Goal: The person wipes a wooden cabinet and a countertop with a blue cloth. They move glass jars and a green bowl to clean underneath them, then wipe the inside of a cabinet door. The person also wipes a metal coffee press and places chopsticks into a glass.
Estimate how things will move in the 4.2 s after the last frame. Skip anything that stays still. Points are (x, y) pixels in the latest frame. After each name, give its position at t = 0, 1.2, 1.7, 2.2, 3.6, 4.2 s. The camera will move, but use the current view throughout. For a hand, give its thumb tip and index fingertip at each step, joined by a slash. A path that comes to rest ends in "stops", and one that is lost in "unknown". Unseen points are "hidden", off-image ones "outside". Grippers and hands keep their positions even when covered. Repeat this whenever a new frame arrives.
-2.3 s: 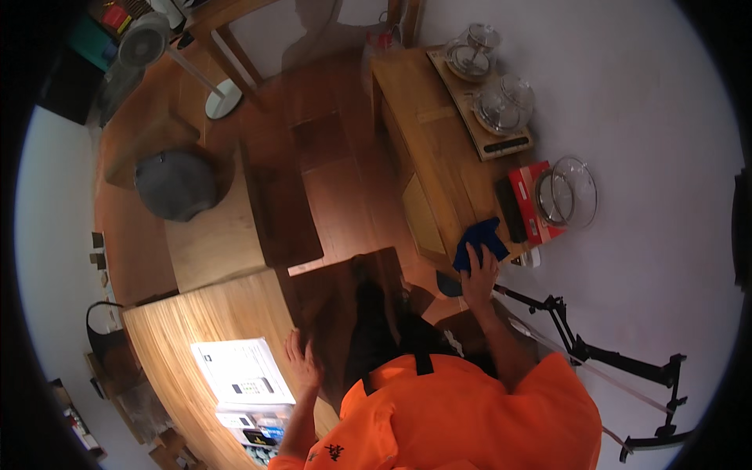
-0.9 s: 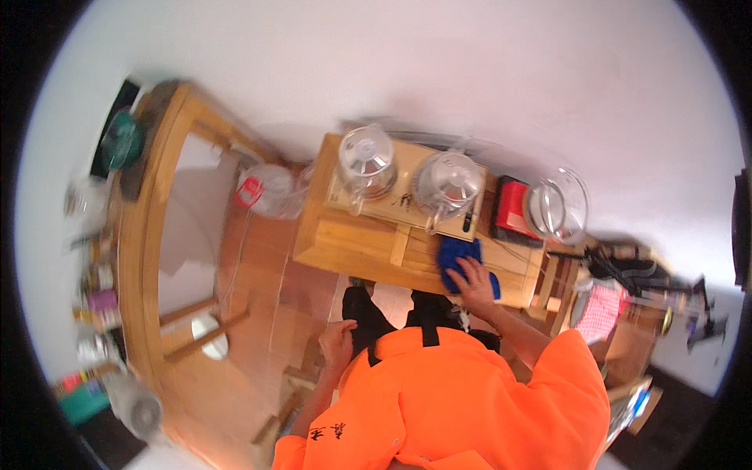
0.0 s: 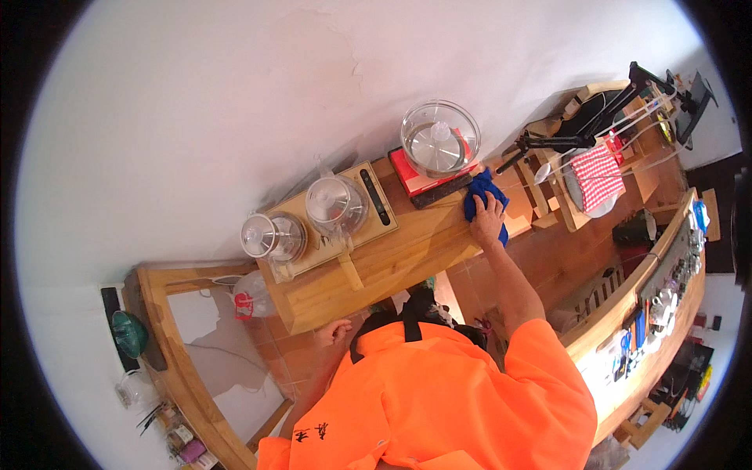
blue cloth: (485, 204) (422, 246) (391, 190) (397, 234) (304, 321) (264, 246)
left hand: (343, 326)/(348, 324) (351, 239)/(347, 236) (353, 238)/(355, 247) (352, 237)/(357, 245) (289, 309)/(296, 297) (278, 246)/(270, 230)
right hand: (479, 216)/(477, 197) (426, 248)/(418, 225) (385, 190)/(373, 175) (389, 261)/(379, 246) (315, 327)/(298, 298) (406, 324)/(402, 316)

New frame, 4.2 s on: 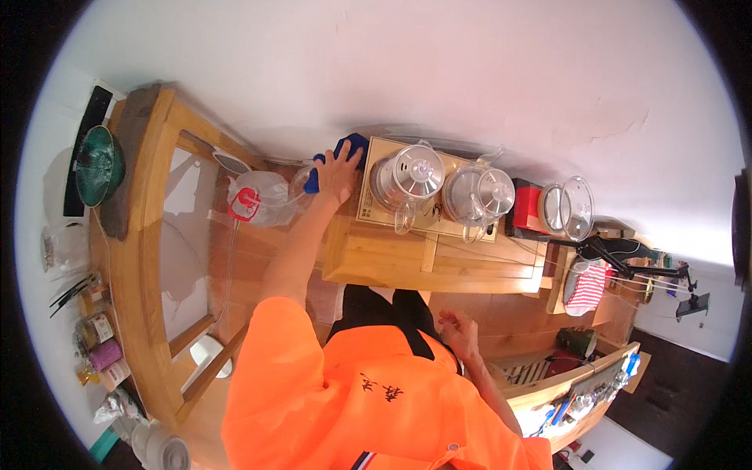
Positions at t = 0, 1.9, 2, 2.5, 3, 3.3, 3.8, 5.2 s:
blue cloth: (337, 162) (583, 227) (586, 232) (588, 240) (569, 220) (568, 249) (552, 266) (578, 251)
round glass container with lid: (566, 209) (559, 206) (564, 211) (560, 224) (540, 248) (549, 220) (542, 222) (545, 243)
left hand: (354, 173)/(357, 152) (557, 191)/(548, 177) (563, 201)/(557, 181) (558, 216)/(560, 194) (542, 229)/(546, 211) (545, 209)/(544, 195) (538, 218)/(533, 193) (546, 238)/(541, 210)
right hand: (445, 322)/(443, 313) (586, 226)/(588, 210) (590, 231)/(592, 216) (584, 251)/(595, 231) (573, 239)/(569, 228) (560, 268)/(566, 253) (550, 289)/(553, 270) (569, 272)/(584, 255)

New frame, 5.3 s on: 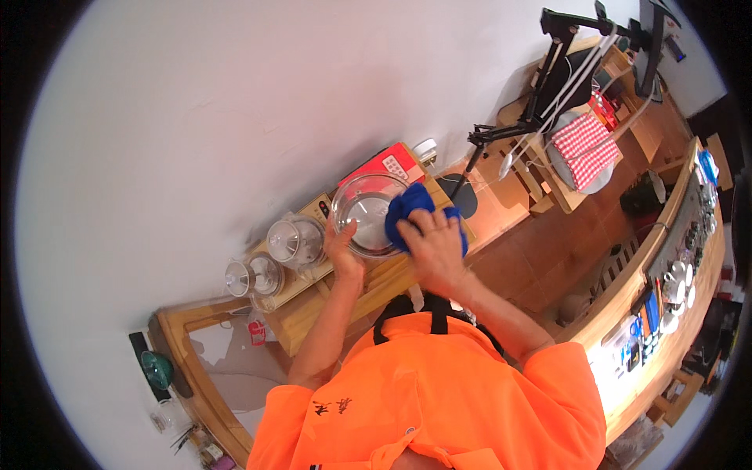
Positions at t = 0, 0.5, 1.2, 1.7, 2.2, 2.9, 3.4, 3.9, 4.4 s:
blue cloth: (421, 220) (443, 281) (425, 211) (428, 186) (392, 247) (420, 211) (419, 212) (447, 179) (417, 164)
round glass container with lid: (372, 216) (363, 174) (368, 168) (355, 167) (356, 165) (369, 164) (363, 166) (358, 171) (358, 173)
left hand: (352, 223)/(341, 202) (335, 181)/(326, 168) (335, 174)/(333, 162) (326, 175)/(324, 161) (327, 171)/(328, 157) (335, 164)/(341, 147) (332, 167)/(333, 154) (323, 171)/(331, 163) (322, 174)/(331, 167)
right hand: (412, 249)/(400, 224) (444, 276)/(436, 256) (425, 198)/(421, 173) (423, 194)/(426, 173) (392, 258)/(382, 242) (416, 205)/(420, 170) (415, 206)/(419, 169) (442, 169)/(446, 155) (421, 170)/(416, 156)

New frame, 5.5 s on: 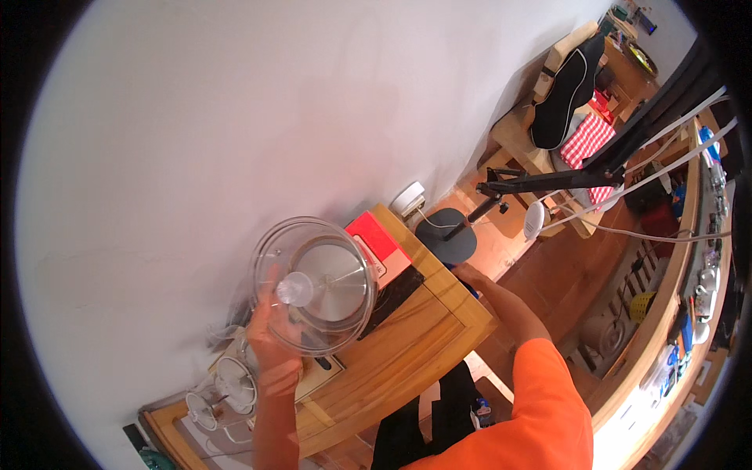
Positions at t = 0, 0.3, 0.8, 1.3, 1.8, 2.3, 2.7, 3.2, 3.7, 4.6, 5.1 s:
blue cloth: (463, 280) (422, 239) (483, 287) (407, 380) (452, 332) (409, 353) (404, 345) (440, 304) (369, 360) (346, 391) (351, 380)
left hand: (263, 298)/(276, 268) (254, 296)/(274, 268) (255, 280)/(271, 262) (250, 274)/(273, 252) (274, 379)/(272, 344) (395, 426)/(400, 407) (370, 411)/(382, 398) (362, 416)/(375, 405) (357, 421)/(365, 413) (375, 405)/(395, 396) (379, 405)/(399, 397)
right hand: (443, 270)/(440, 267) (415, 244)/(410, 237) (483, 289)/(480, 276) (405, 381)/(421, 365) (448, 335)/(450, 321) (413, 349)/(422, 338) (404, 341)/(414, 332) (439, 306)/(450, 299) (364, 361)/(374, 349) (321, 410)/(336, 395) (328, 396)/(332, 386)

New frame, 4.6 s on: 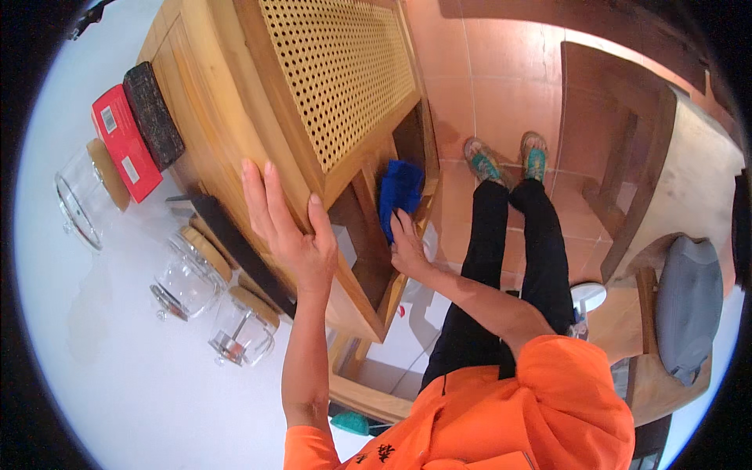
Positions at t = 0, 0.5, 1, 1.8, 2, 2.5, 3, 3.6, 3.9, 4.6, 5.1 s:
blue cloth: (399, 197) (367, 183) (360, 194) (339, 171) (345, 182) (376, 237) (426, 190) (401, 181) (418, 195) (497, 141) (509, 162)
wooden sliding door with rattan panel: (341, 73) (341, 73) (341, 73) (341, 73) (341, 73) (341, 73) (341, 73) (341, 73) (341, 73) (352, 67) (364, 95)
left hand: (307, 200)/(268, 166) (307, 194)/(269, 162) (300, 195)/(254, 167) (304, 195)/(272, 167) (305, 193)/(274, 165) (304, 194)/(275, 166) (306, 199)/(269, 166) (308, 200)/(270, 165) (331, 218)/(316, 193) (363, 136)/(358, 135) (373, 169)/(378, 173)
right hand: (395, 244)/(391, 214) (362, 226)/(353, 210) (362, 238)/(351, 224) (328, 220)/(317, 215) (350, 230)/(344, 223) (376, 280)/(379, 276) (425, 193)/(417, 163) (400, 185)/(399, 158) (424, 200)/(413, 177) (512, 153)/(496, 121) (522, 171)/(508, 143)

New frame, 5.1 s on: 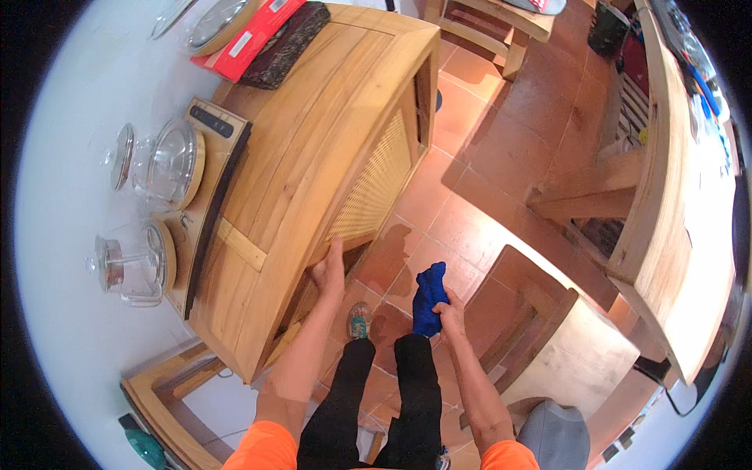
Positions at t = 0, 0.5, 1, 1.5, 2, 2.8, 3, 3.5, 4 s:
blue cloth: (429, 300) (430, 292) (425, 233) (404, 155) (370, 130) (367, 189) (384, 155) (382, 126) (380, 88)
wooden sliding door with rattan panel: (374, 186) (336, 263) stops
left hand: (337, 239)/(329, 246) (286, 321)/(287, 322) (363, 354)/(358, 336) (352, 297)/(344, 276) (368, 266)/(358, 249) (374, 259)/(363, 241) (372, 262)/(362, 245) (373, 260)/(362, 242) (389, 260)/(380, 242)
right hand: (435, 310)/(435, 286) (430, 301)/(434, 282) (423, 242)/(425, 223) (393, 172)/(391, 163) (359, 157)/(353, 144) (380, 193)/(369, 186) (382, 162)/(383, 157) (314, 132)/(309, 116) (349, 99)/(344, 87)

